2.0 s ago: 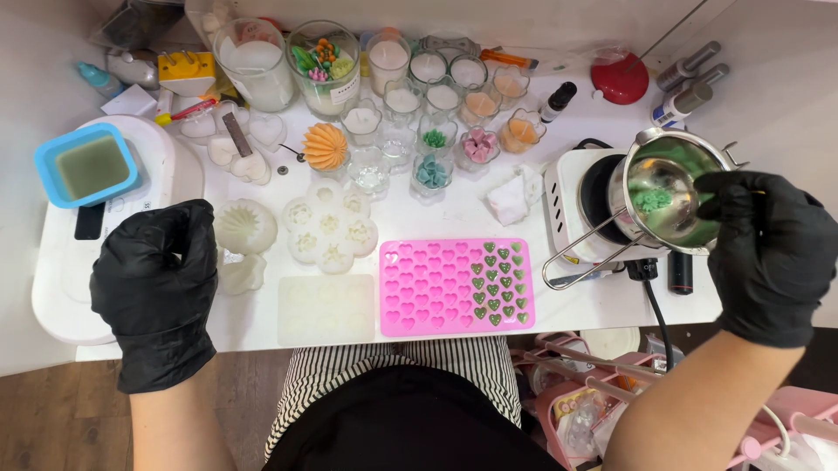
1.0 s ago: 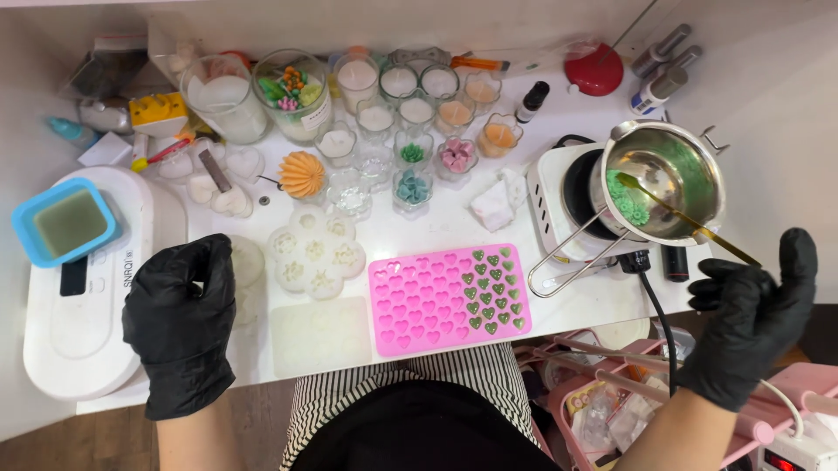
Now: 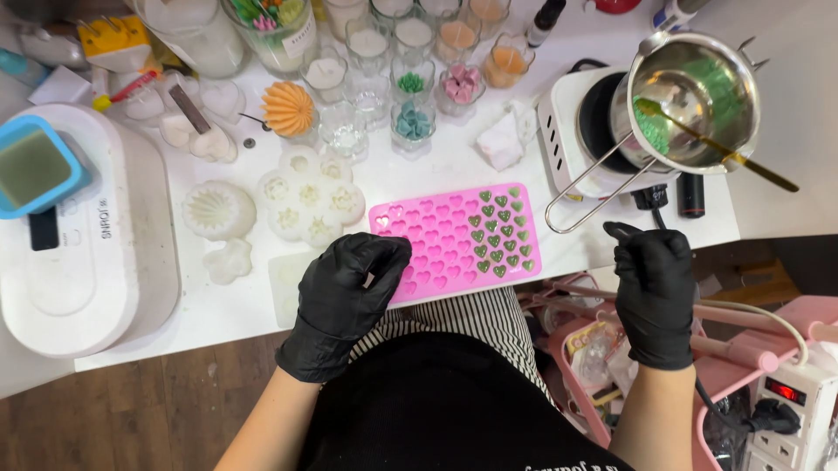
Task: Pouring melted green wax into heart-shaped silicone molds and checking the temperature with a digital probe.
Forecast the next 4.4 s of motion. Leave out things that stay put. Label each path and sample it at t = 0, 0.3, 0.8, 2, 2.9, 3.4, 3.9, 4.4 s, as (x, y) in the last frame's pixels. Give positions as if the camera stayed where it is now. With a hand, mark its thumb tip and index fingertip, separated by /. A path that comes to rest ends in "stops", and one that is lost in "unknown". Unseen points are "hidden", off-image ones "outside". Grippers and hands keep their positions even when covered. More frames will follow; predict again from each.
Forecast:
metal tweezers: (628, 238) (588, 292) (583, 300) (515, 306) (515, 301) (522, 301) (533, 308) (549, 305)
left hand: (403, 265)/(402, 244) (443, 282)/(446, 261) (421, 253)/(423, 234) (425, 243)/(421, 230) (425, 246)/(421, 231) (449, 283)/(461, 262) (474, 292)/(494, 267) (479, 290)/(490, 266)
right hand: (624, 261)/(617, 233) (571, 293)/(581, 277) (569, 301)/(566, 285) (517, 305)/(512, 290) (518, 299)/(514, 287) (517, 295)/(524, 286) (526, 303)/(534, 293) (541, 303)/(549, 295)

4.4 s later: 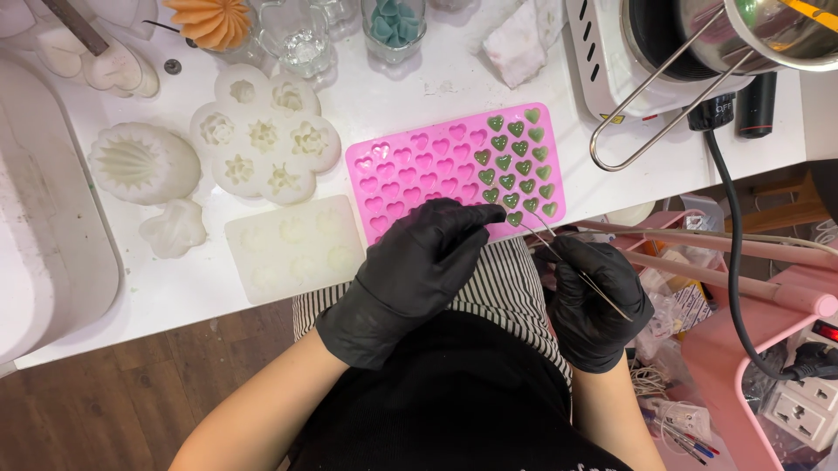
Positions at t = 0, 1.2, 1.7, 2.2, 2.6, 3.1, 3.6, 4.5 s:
metal tweezers: (575, 267) (530, 258) (536, 255) (569, 255) (629, 220) (660, 204) (602, 172) (588, 167)
left hand: (482, 243)/(495, 213) (419, 191)/(452, 169) (418, 193)/(455, 172) (416, 192)/(454, 174) (384, 181)/(412, 152) (353, 182)/(359, 154) (359, 191)/(351, 160) (369, 185)/(367, 167)
right hand: (554, 253)/(564, 243) (517, 245)/(524, 230) (521, 243)/(527, 227) (550, 238)/(561, 224) (619, 221)/(638, 197) (671, 193)/(647, 189) (600, 192)/(625, 166) (607, 174)/(640, 160)

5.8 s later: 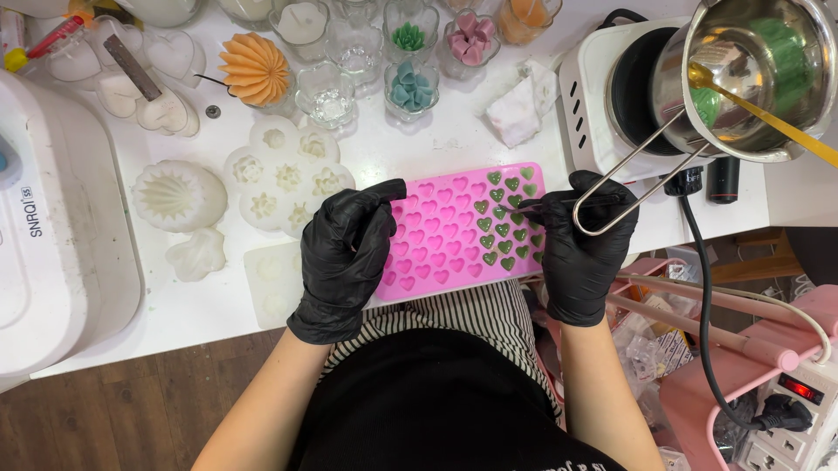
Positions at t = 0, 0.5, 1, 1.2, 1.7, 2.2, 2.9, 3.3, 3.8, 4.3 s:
metal tweezers: (546, 208) (545, 209) (546, 211) (545, 210) (545, 203) (544, 198) (543, 224) (545, 247) (543, 272) (535, 293)
right hand: (548, 204)/(585, 183) (548, 202)/(584, 183) (551, 203)/(586, 184) (545, 203)/(584, 183) (542, 200)/(578, 178) (543, 197)/(574, 174) (551, 215)/(585, 191) (562, 246)/(595, 230) (536, 273)/(571, 266) (524, 284)/(542, 290)

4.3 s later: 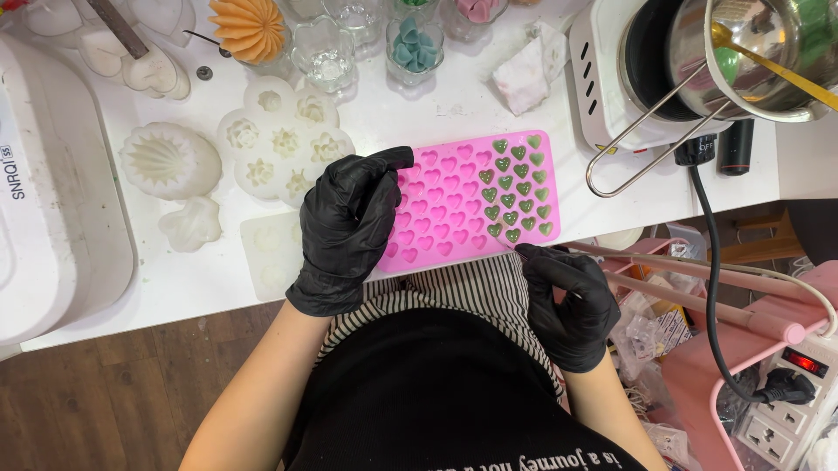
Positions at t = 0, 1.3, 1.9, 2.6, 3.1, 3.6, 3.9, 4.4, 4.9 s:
gold long-handled spoon: (788, 75) (788, 75) (823, 44) (837, 45) (835, 54) outside outside outside outside
metal tweezers: (541, 266) (597, 173) stops
left hand: (388, 181)/(392, 169) (378, 196)/(377, 173) (374, 199)/(368, 171) (376, 196)/(378, 168) (378, 196)/(377, 171) (377, 196)/(380, 171) (398, 194)/(402, 164) (665, 160)/(650, 97) (671, 169)/(673, 93)
right hand: (528, 258)/(548, 263) (706, 194)/(736, 191) outside outside outside outside outside outside outside

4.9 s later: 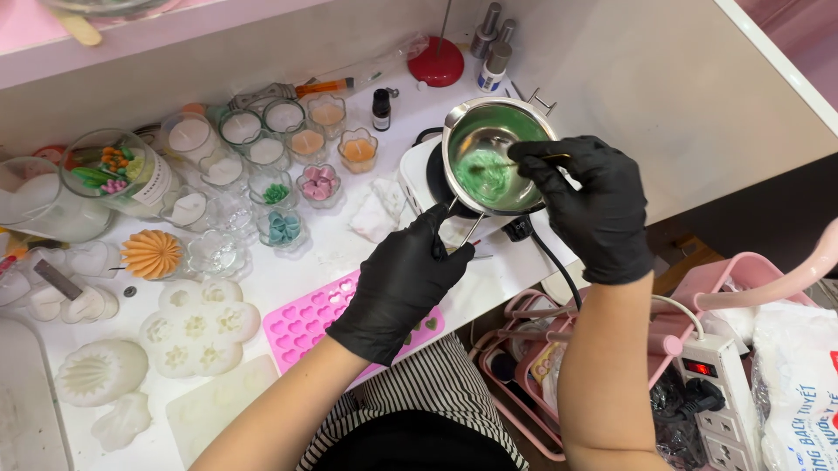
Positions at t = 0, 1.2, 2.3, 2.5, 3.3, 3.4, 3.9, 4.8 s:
gold long-handled spoon: (521, 162) (527, 162) (530, 162) (531, 176) (533, 261) stops
digital probe thermometer: (557, 219) (557, 219) (557, 219) (557, 219) (568, 213) (592, 201) (608, 212) (526, 198)
left hand: (469, 254)/(454, 205) (467, 262)/(454, 204) (306, 258)/(305, 231) (262, 286)/(259, 263) (250, 307)/(234, 297) (244, 301)/(233, 289) (406, 284)/(408, 192) (416, 220)/(434, 182)
right hand: (537, 165)/(528, 148) (537, 166)/(530, 158) (558, 160)/(554, 151) (566, 168)/(561, 158) (565, 225)/(575, 218) (600, 220)/(610, 219) (683, 241)/(662, 247) (501, 212)/(489, 178)

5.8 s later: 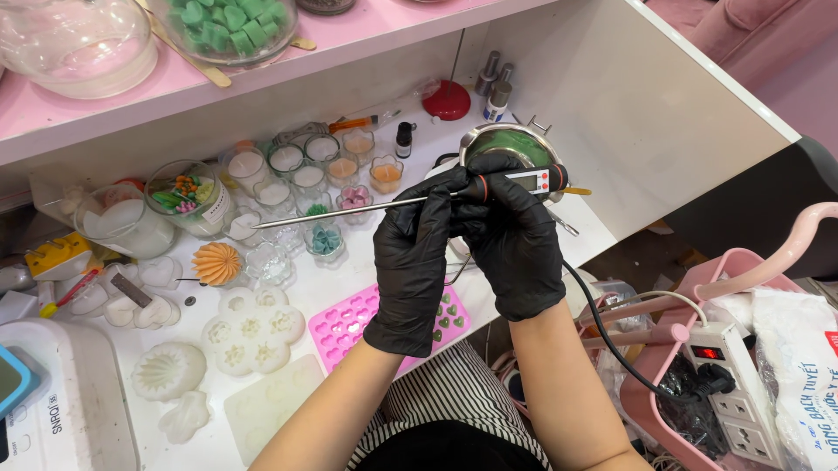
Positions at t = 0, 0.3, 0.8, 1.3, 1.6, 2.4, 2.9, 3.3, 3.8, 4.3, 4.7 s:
steel melting pot with wire handle: (511, 148) (511, 148) (511, 148) (511, 148) (532, 162) (533, 157) (541, 158) stops
digital probe thermometer: (515, 184) (507, 183) (541, 181) (701, 192) (729, 202) (682, 211) (676, 216) stops
left hand: (443, 202)/(452, 179) (430, 197)/(444, 175) (450, 212)/(458, 186) (497, 270)/(470, 231) (505, 260)/(485, 238) (490, 263)/(480, 233) stops
right hand: (505, 187)/(487, 167) (488, 186)/(486, 155) (579, 189)/(565, 143) (754, 202)/(743, 161) (780, 205)/(770, 177) (714, 213)/(719, 181) (705, 215)/(706, 184) stops

